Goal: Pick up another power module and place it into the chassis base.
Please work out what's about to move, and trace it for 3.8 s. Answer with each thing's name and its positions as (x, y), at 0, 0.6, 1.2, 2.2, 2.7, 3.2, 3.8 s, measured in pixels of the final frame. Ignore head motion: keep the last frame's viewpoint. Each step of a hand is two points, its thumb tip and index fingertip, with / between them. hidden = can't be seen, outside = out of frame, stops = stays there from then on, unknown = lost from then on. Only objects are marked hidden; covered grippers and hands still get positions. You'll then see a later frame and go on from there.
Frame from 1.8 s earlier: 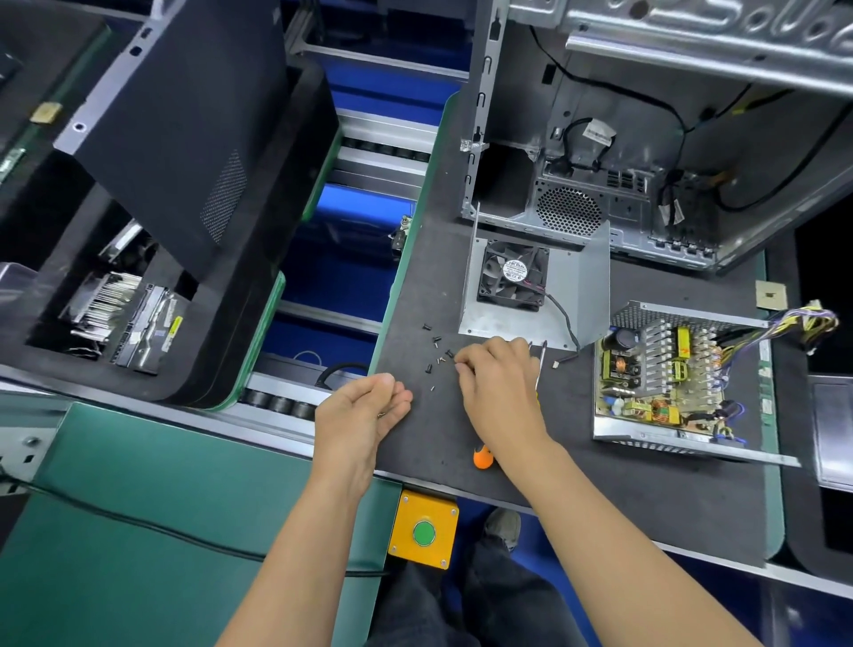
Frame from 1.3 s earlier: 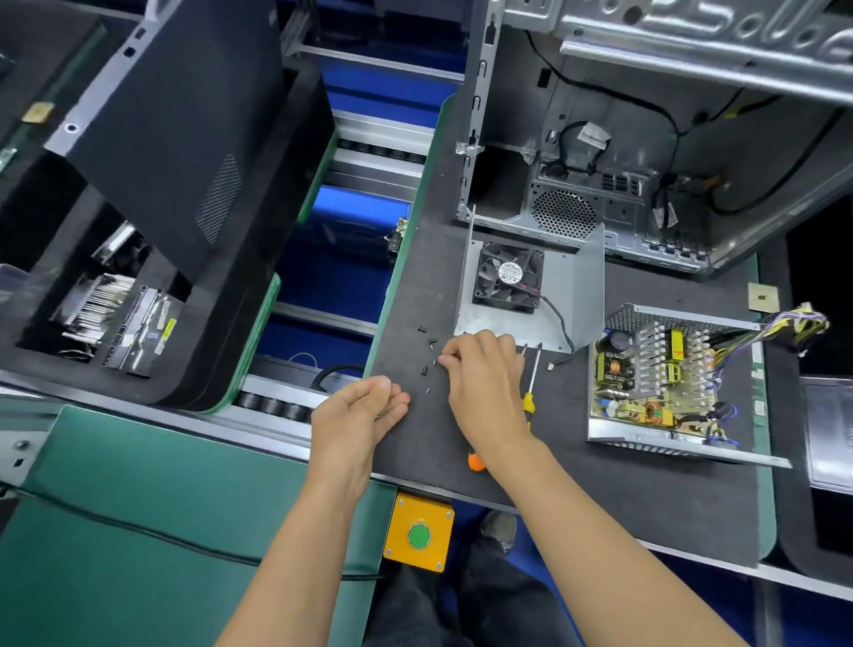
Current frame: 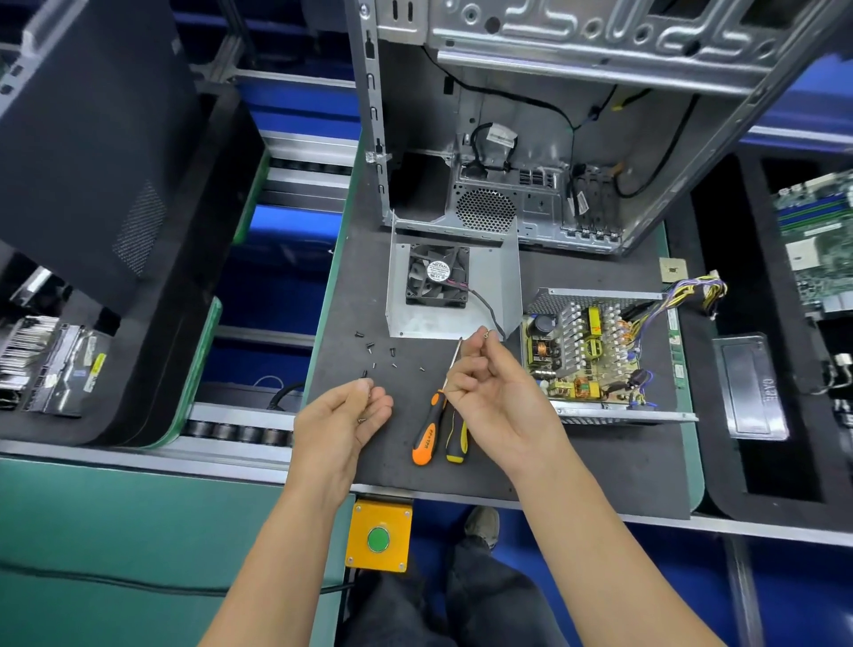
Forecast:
left hand: (365, 386)/(372, 385) (362, 390)/(364, 387) (346, 403)/(341, 402) (496, 370)/(509, 361) (576, 350)/(574, 344) (569, 349)/(576, 342) (661, 332)/(697, 339)
right hand: (482, 335)/(472, 332) (448, 369)/(455, 357) (409, 370)/(403, 351) (686, 355)/(635, 336) (811, 409)/(771, 400) (768, 428)/(755, 421) (770, 453)/(755, 441)

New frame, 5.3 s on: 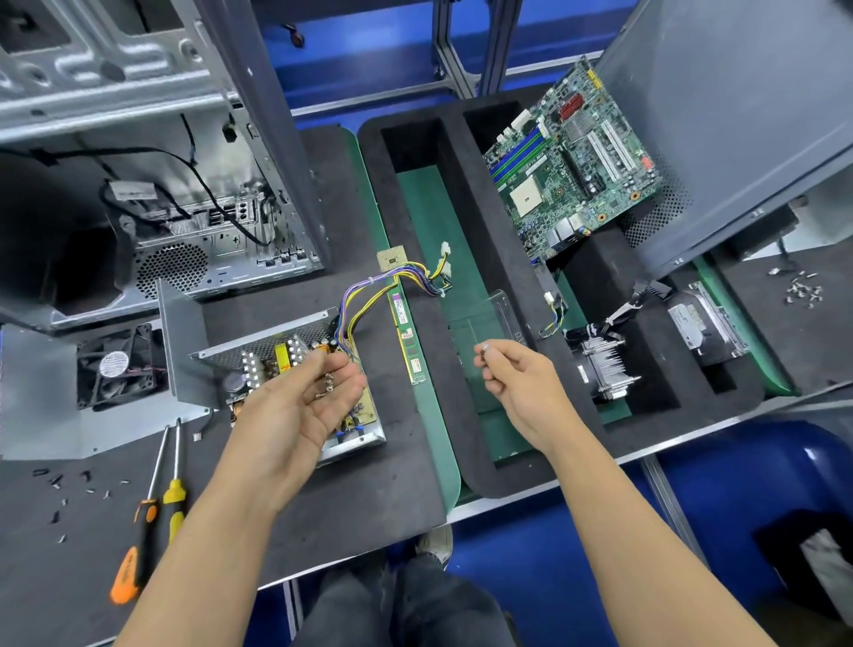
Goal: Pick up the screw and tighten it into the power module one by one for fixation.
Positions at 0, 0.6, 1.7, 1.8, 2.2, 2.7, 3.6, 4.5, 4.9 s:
yellow and black screwdriver: (175, 491) (175, 491) (169, 494) (169, 487) (160, 441) (315, 372) (311, 361) (372, 360) (357, 372)
power module circuit board in metal base: (287, 380) (287, 380) (287, 380) (287, 380) (287, 380) (287, 380) (287, 380) (311, 396) (313, 397)
handful of small silver screws: (324, 387) hidden (62, 539) (66, 535) hidden hidden hidden hidden hidden
small silver screw: hidden hidden hidden hidden (134, 437) (206, 402) (206, 408) (305, 415) hidden
left hand: (320, 353)/(346, 363) (394, 365)/(397, 373) (77, 496)/(81, 492) (84, 494)/(86, 485) (125, 452)/(132, 441) (203, 422)/(201, 406) (209, 420)/(204, 399) (340, 486)/(328, 449) (346, 492)/(336, 441)
right hand: (483, 352)/(473, 353) (417, 363)/(412, 356) (168, 610)/(171, 548) (185, 594)/(170, 548) (120, 440)/(141, 455) (348, 320)/(337, 364) (277, 345)/(291, 361) (343, 343)/(358, 364) (320, 376)/(341, 390)

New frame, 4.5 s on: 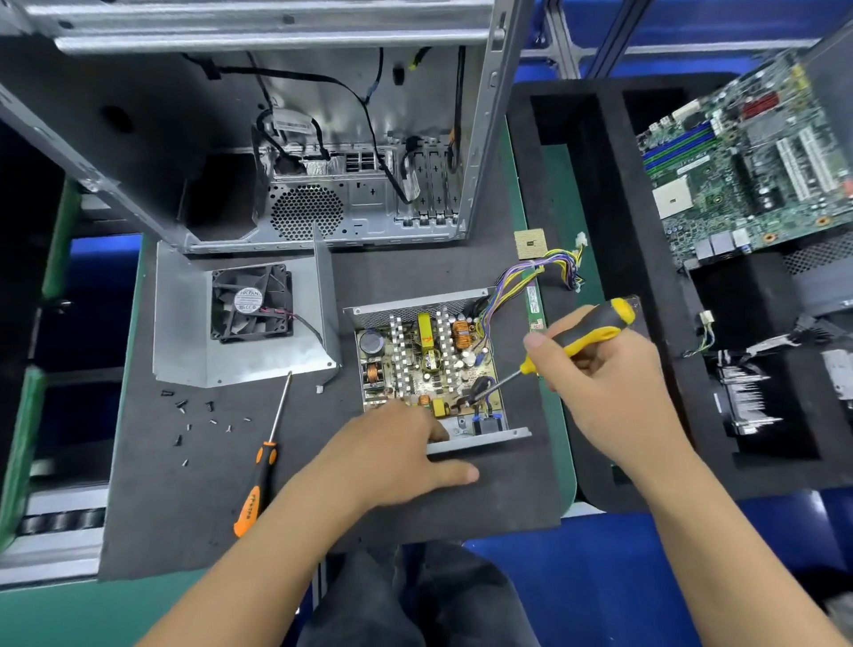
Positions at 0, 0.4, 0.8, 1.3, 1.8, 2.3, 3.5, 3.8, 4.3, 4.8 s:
yellow and black screwdriver: (546, 355) (533, 365) (512, 376) (502, 380) (491, 389) (482, 412) (496, 414) (492, 414) (488, 419) (485, 427)
right hand: (529, 333)/(538, 357) (499, 363)/(516, 381) (480, 378)/(499, 380) (472, 385)/(489, 384) (460, 409)/(473, 346) (475, 404)/(480, 395) (489, 411)/(515, 407) (492, 416)/(516, 414) (489, 417)/(510, 423) (490, 422)/(503, 431)

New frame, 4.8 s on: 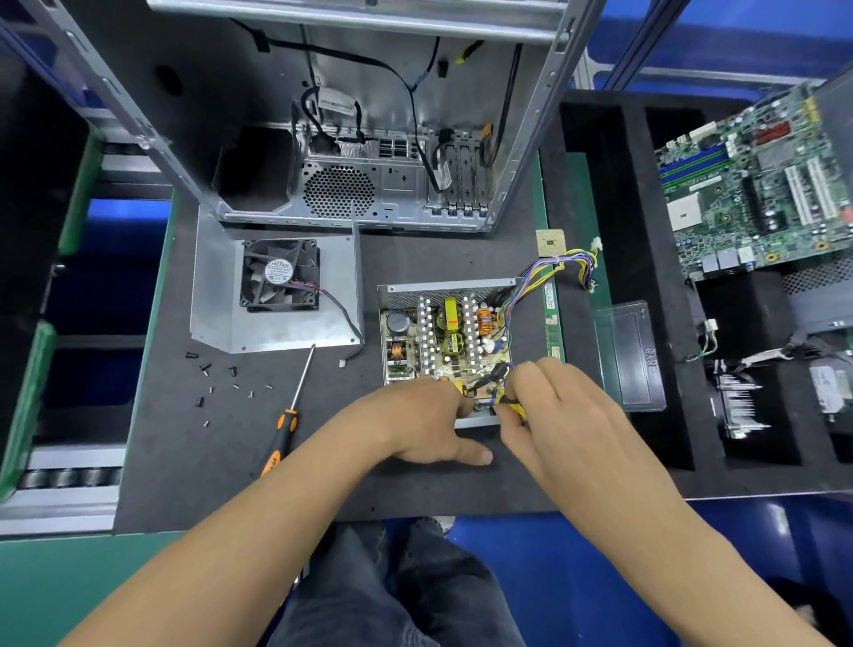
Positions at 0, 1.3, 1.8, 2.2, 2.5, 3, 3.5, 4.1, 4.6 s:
yellow and black screwdriver: (509, 407) (502, 404) (506, 402) (505, 403) (502, 396) (554, 367) (559, 341) (516, 344) (514, 347)
left hand: (490, 454)/(460, 425) (491, 451)/(459, 413) (488, 454)/(464, 399) (486, 456)/(463, 398) (497, 447)/(474, 425) (511, 439)/(474, 413) (508, 444)/(471, 405) (504, 440)/(476, 408) (505, 435)/(486, 406)
right hand: (515, 402)/(529, 409) (515, 405)/(536, 401) (541, 430)/(539, 411) (542, 428)/(540, 410) (529, 423)/(522, 408) (557, 364)/(581, 364) (564, 357)/(549, 382) (530, 364)/(529, 384) (513, 381)/(530, 389)

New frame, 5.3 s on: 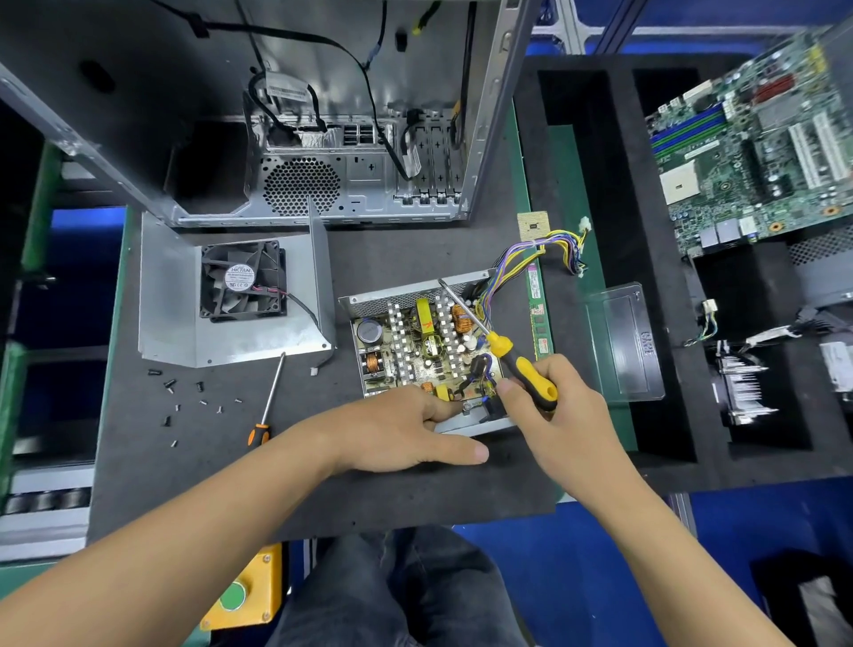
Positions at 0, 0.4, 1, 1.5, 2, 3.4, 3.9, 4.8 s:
yellow and black screwdriver: (501, 347) (506, 351) (540, 391) (520, 390) (515, 394) (494, 396) stops
left hand: (487, 444)/(482, 416) (488, 452)/(469, 406) (486, 451)/(473, 422) (488, 451)/(473, 413) (488, 452)/(470, 406) (492, 444)/(465, 428) (493, 444)/(446, 445) (390, 381)/(416, 395)
right hand: (502, 382)/(527, 398) (534, 366)/(539, 390) (554, 374)/(559, 376) (529, 385)/(538, 379) (518, 387)/(531, 385) (508, 405)/(500, 370) (514, 404)/(511, 386) (502, 413)/(509, 382)

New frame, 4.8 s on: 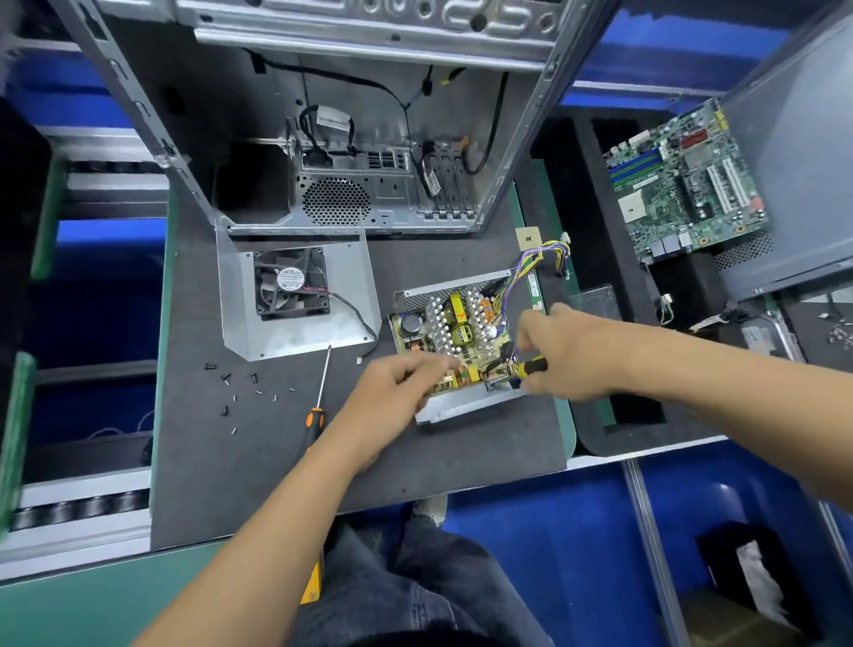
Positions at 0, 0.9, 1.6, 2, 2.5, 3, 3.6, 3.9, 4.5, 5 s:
yellow and black screwdriver: (522, 368) (519, 366) (524, 367) (525, 366) (520, 371) (533, 355) (493, 373) (493, 371) (491, 361) (481, 368)
small silver screw: hidden hidden hidden hidden hidden (398, 394) (412, 388) (411, 380) (422, 381) (419, 389)
left hand: (442, 357)/(465, 367) (362, 371)/(397, 376) (369, 391)/(390, 377) (375, 389)/(384, 385) (383, 397)/(393, 388) (392, 400)/(398, 391) (402, 391)/(414, 387) (403, 385)/(412, 380) (405, 385)/(415, 377) (388, 399)/(396, 395)
right hand: (535, 377)/(534, 355) (545, 365)/(528, 352) (541, 362)/(527, 346) (533, 357)/(531, 343) (529, 361)/(531, 354) (522, 365)/(531, 354) (516, 346)/(507, 372) (516, 344)/(503, 371) (503, 332)/(505, 353) (485, 344)/(492, 361)

